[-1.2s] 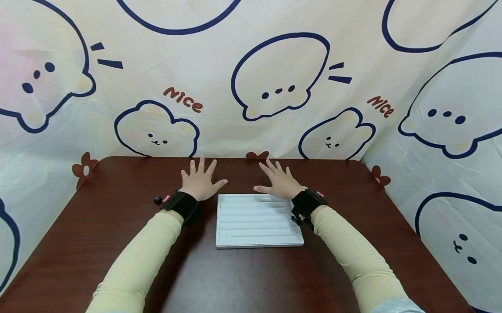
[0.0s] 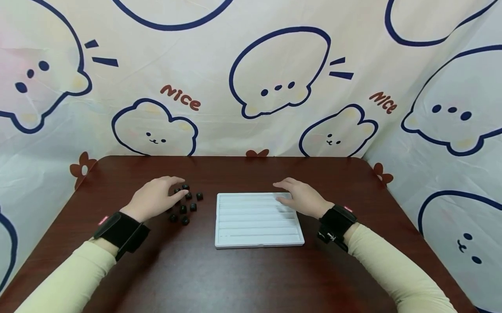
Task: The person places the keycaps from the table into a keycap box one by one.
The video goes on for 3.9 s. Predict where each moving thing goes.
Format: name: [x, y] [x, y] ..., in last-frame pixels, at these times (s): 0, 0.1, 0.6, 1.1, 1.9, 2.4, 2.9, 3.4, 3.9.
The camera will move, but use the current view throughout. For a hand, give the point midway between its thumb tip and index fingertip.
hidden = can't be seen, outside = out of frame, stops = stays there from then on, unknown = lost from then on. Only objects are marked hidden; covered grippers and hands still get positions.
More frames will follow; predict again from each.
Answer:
left hand: [193, 188] [189, 191] [181, 208] [184, 220] [183, 218] [180, 220] [181, 217] [177, 217] [177, 216]
right hand: [284, 193] [287, 194] [299, 203] [303, 207] [301, 211] stops

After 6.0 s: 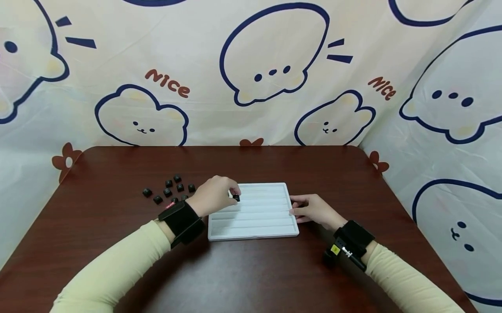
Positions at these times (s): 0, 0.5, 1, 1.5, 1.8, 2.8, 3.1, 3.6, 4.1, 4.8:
black keycap: [236, 197] [257, 190] [269, 190] [275, 188] [279, 192] [284, 194] stops
left hand: [247, 200] [268, 193] [279, 192] [285, 189] [287, 193] [291, 193] [291, 194] [291, 194] [291, 194] [289, 190]

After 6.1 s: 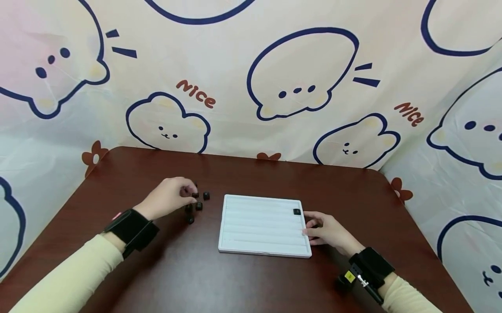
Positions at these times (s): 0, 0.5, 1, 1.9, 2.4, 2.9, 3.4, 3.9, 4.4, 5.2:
black keycap: [174, 203] [174, 203] [172, 203] [174, 203] [172, 200] [184, 199] [204, 199] [224, 201] [241, 204] [261, 207]
left hand: [204, 197] [184, 202] [182, 204] [184, 203] [183, 201] [195, 201] [213, 200] [235, 202] [251, 206] [272, 210]

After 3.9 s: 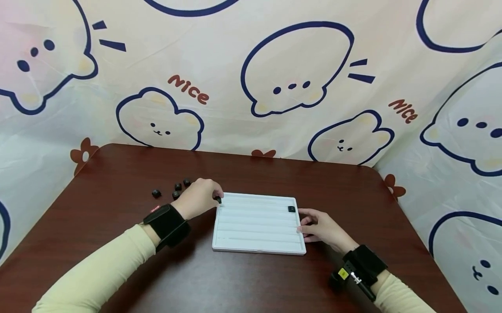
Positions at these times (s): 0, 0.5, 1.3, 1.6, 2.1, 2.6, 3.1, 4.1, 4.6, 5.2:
black keycap: [218, 199] [235, 202] [256, 205] [259, 207] [276, 206] [283, 207] stops
left hand: [229, 200] [245, 204] [266, 208] [269, 208] [285, 208] [292, 207] stops

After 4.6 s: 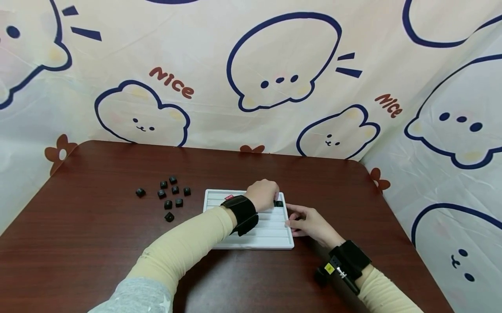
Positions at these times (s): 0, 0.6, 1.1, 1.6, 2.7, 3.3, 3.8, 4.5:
left hand: [282, 203] [282, 203] [283, 203] [283, 202] [207, 196] [178, 204] stops

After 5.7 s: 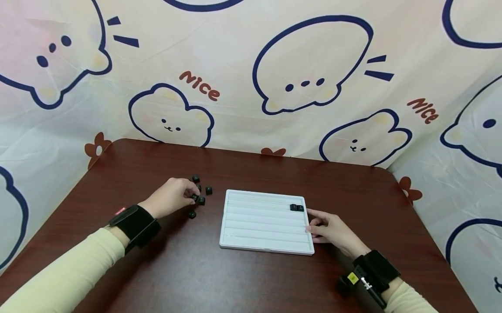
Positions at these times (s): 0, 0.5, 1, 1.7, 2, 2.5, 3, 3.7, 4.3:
black keycap: [196, 198] [210, 197] [228, 197] [256, 199] [264, 201] [275, 204] [283, 204] [287, 207] [289, 207]
left hand: [205, 199] [219, 198] [239, 200] [266, 202] [274, 204] [285, 207] [293, 207] [296, 209] [297, 208]

